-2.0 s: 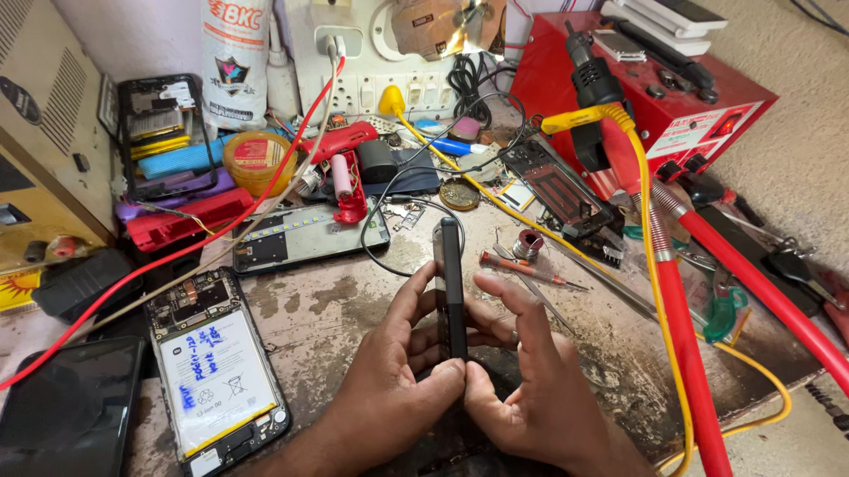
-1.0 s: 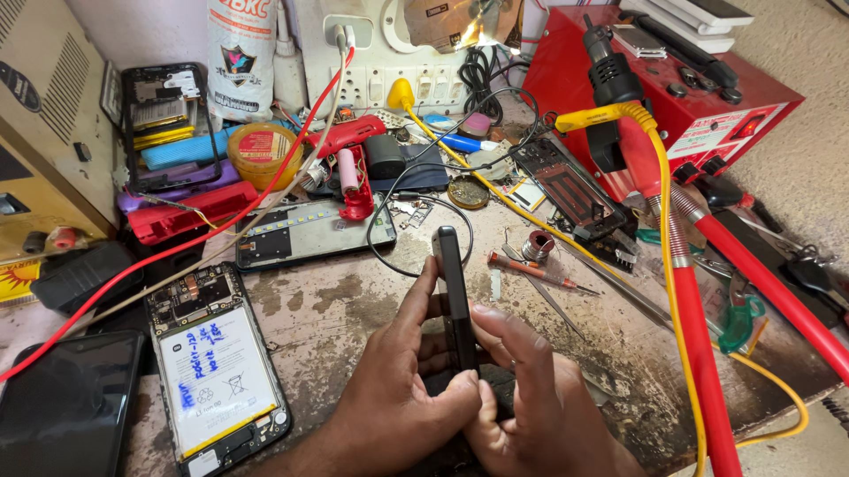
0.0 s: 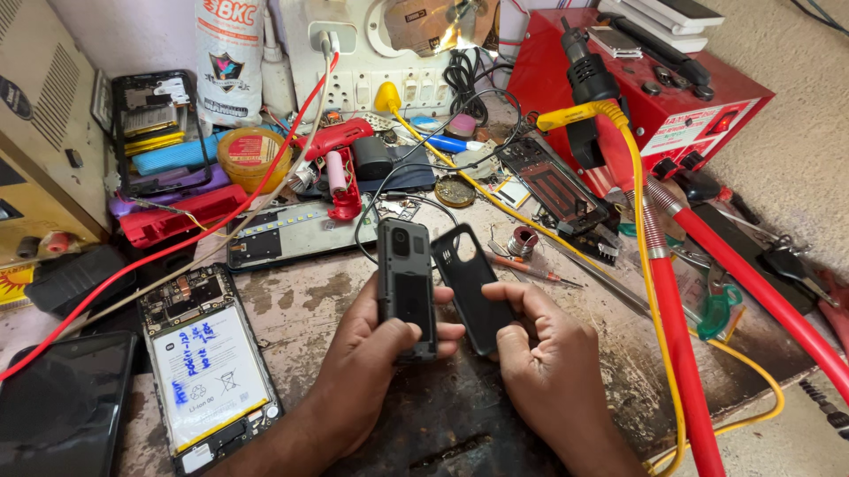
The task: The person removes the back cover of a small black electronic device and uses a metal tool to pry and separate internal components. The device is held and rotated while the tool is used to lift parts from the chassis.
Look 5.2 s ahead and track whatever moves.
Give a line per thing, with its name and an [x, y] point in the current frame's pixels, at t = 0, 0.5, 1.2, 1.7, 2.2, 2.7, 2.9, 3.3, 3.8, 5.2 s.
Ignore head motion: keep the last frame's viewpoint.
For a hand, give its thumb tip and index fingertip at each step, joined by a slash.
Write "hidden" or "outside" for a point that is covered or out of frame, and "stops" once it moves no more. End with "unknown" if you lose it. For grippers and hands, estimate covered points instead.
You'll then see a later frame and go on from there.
small black keypad phone: [406, 288] [421, 298] [451, 278] [409, 280] [401, 289] [406, 294] [437, 317] [431, 353] stops
black phone back cover: [474, 288] [455, 264] stops
black phone battery: [413, 301] [417, 322] hidden hidden [465, 313] [470, 269] stops
small orange screwdriver: [533, 270] [533, 270] [533, 270] [533, 270] [533, 270] [533, 270] [508, 262] [526, 240] [505, 269] [493, 273]
left hand: [413, 325]/[429, 272] [375, 284]/[439, 299] [426, 312]/[452, 269] [371, 280]/[423, 256] [358, 270]/[421, 274] [408, 297]/[344, 222] [449, 339]/[404, 258] [426, 397]/[409, 321] [402, 401]/[397, 322] [420, 394]/[408, 319]
right hand: [514, 328]/[496, 296] [450, 314]/[449, 293] [461, 298]/[450, 263] [455, 328]/[442, 287] [470, 288]/[477, 264] [474, 295]/[488, 263] [522, 276]/[526, 266] [534, 266]/[556, 217] [503, 297]/[531, 226] [479, 314]/[517, 233]

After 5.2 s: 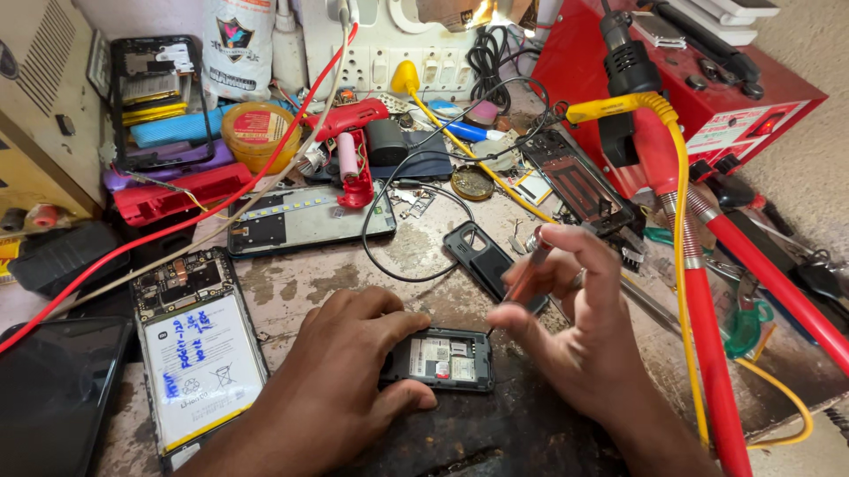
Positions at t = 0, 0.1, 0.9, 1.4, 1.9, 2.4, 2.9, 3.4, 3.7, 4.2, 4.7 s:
small black keypad phone: [438, 359] [438, 358] [435, 359] [438, 358] [437, 358] [420, 334] stops
small orange screwdriver: [524, 281] [524, 283] [518, 285] [522, 290] [533, 286] [520, 300] [501, 318] [493, 316] [496, 304] stops
left hand: [431, 402]/[422, 321] [432, 405]/[424, 320] [430, 400]/[425, 321] [428, 400]/[426, 320] [432, 397]/[426, 316] [413, 372]/[400, 303] stops
right hand: [500, 321]/[550, 238] [513, 307]/[550, 239] [511, 311]/[539, 245] [514, 316]/[546, 248] [526, 312]/[576, 241] [506, 337]/[558, 259] [477, 354]/[526, 288] [490, 348]/[513, 288] [495, 336]/[519, 268] [501, 347]/[526, 271] [492, 355]/[524, 271]

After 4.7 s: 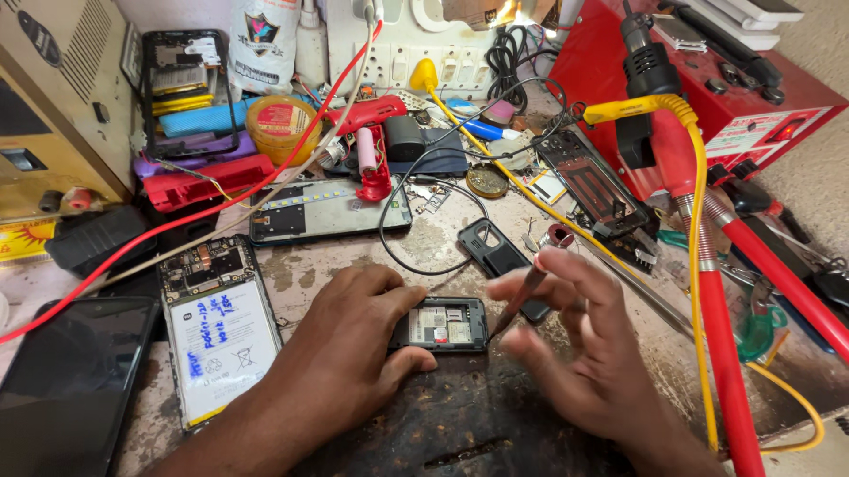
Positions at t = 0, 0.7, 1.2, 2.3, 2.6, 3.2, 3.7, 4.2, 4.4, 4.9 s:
small black keypad phone: [435, 325] [446, 340] [444, 339] [450, 337] stops
small orange screwdriver: [521, 295] [533, 286] [504, 316] [493, 323] [491, 312] [492, 307] [498, 259] [488, 267] [485, 273] [492, 268]
left hand: [435, 363]/[422, 292] [451, 381]/[439, 297] [455, 388]/[433, 274] [453, 381]/[452, 337] [455, 381]/[451, 337] [460, 376]/[440, 272] [459, 388]/[430, 262] [460, 390]/[431, 262] [461, 387]/[432, 262] [460, 391]/[423, 250]
right hand: [509, 347]/[546, 264] [517, 316]/[578, 244] [489, 353]/[536, 281] [491, 347]/[531, 284] [493, 340]/[514, 267] [472, 358]/[522, 264] [482, 286]/[524, 212] [471, 296]/[510, 226] [466, 305]/[498, 240] [469, 291]/[519, 229]

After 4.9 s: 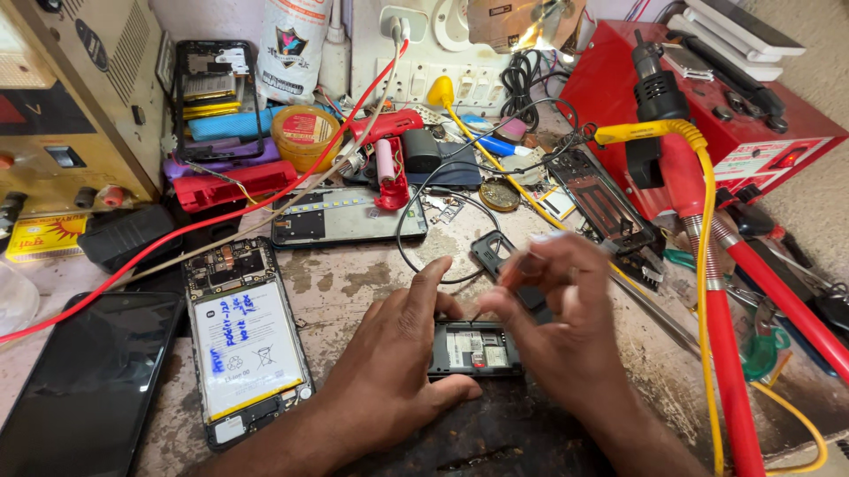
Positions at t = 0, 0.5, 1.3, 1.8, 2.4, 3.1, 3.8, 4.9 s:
small orange screwdriver: [511, 277] [512, 277] [510, 282] [513, 274] [490, 295] [516, 279] [481, 331] [458, 289]
left hand: [475, 395]/[443, 258] [473, 394]/[442, 255] [473, 396]/[443, 255] [459, 400]/[448, 275] [471, 395]/[446, 269] [458, 391]/[433, 256] [445, 388]/[425, 262] [445, 405]/[410, 269]
right hand: [487, 299]/[539, 240] [489, 303]/[546, 242] [483, 307]/[538, 243] [499, 300]/[554, 235] [462, 329]/[513, 256] [507, 298]/[564, 245] [473, 364]/[498, 300] [445, 319]/[482, 252]

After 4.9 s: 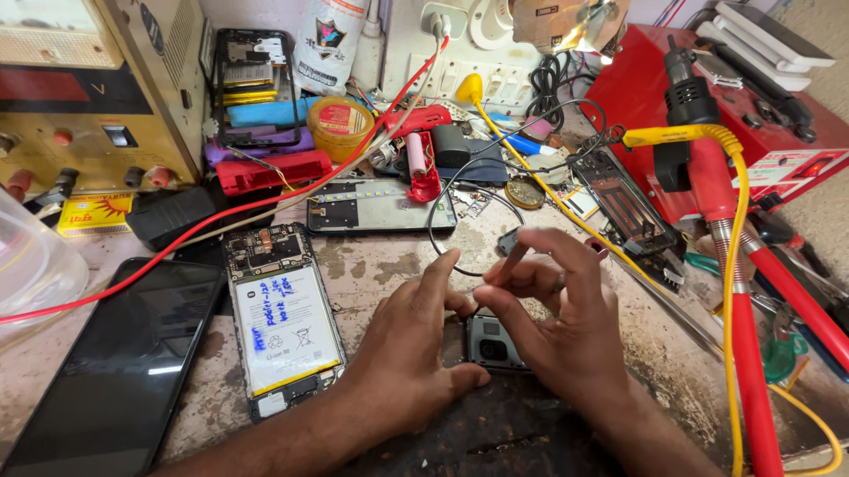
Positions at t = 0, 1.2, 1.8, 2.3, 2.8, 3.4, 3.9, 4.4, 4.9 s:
small orange screwdriver: [504, 270] [513, 268] [509, 267] [515, 259] [511, 282] [509, 294] [511, 301] [506, 297] [505, 292]
left hand: [484, 382]/[453, 251] [483, 378]/[451, 249] [481, 377]/[453, 250] [477, 371]/[454, 252] [475, 361]/[452, 250] stops
right hand: [488, 299]/[531, 235] [507, 286]/[541, 231] [498, 288]/[542, 227] [507, 283]/[552, 221] [501, 318]/[545, 249] [488, 331]/[539, 260] [497, 329]/[528, 268] [507, 316]/[530, 259] [500, 319]/[525, 254]

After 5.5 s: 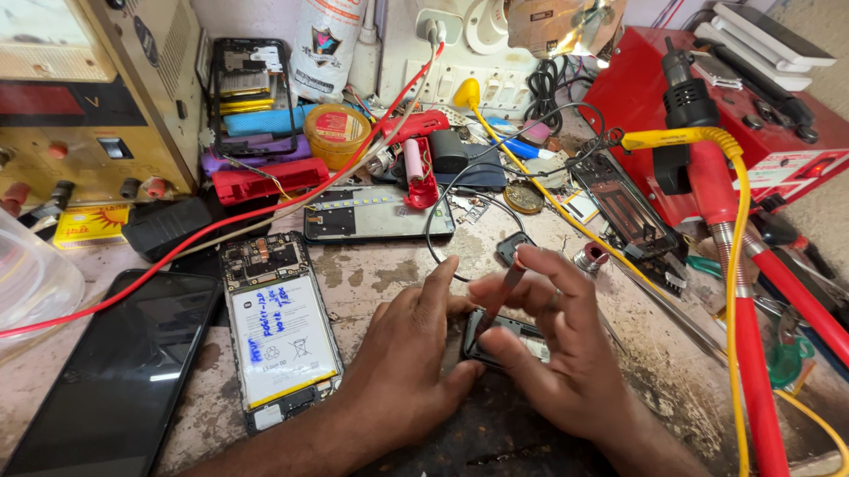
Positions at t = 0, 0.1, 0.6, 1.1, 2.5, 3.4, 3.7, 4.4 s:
small black keypad phone: [517, 343] [517, 347] [522, 349] [522, 361] [500, 359] [537, 286] [539, 310] [540, 284]
small orange screwdriver: [500, 295] [511, 304] [510, 311] [591, 257] [544, 314] stops
left hand: [475, 372]/[448, 254] [478, 374]/[451, 258] [485, 382]/[456, 258] [482, 379]/[485, 320] [459, 318]/[452, 313] [569, 442]/[510, 312] [437, 327]/[467, 289] [400, 387]/[401, 339]
right hand: [493, 343]/[524, 264] [489, 329]/[538, 260] [489, 343]/[530, 266] [552, 279]/[640, 207] [491, 403]/[514, 348] [563, 318]/[564, 298] [537, 337]/[554, 308] [563, 315]/[562, 291]

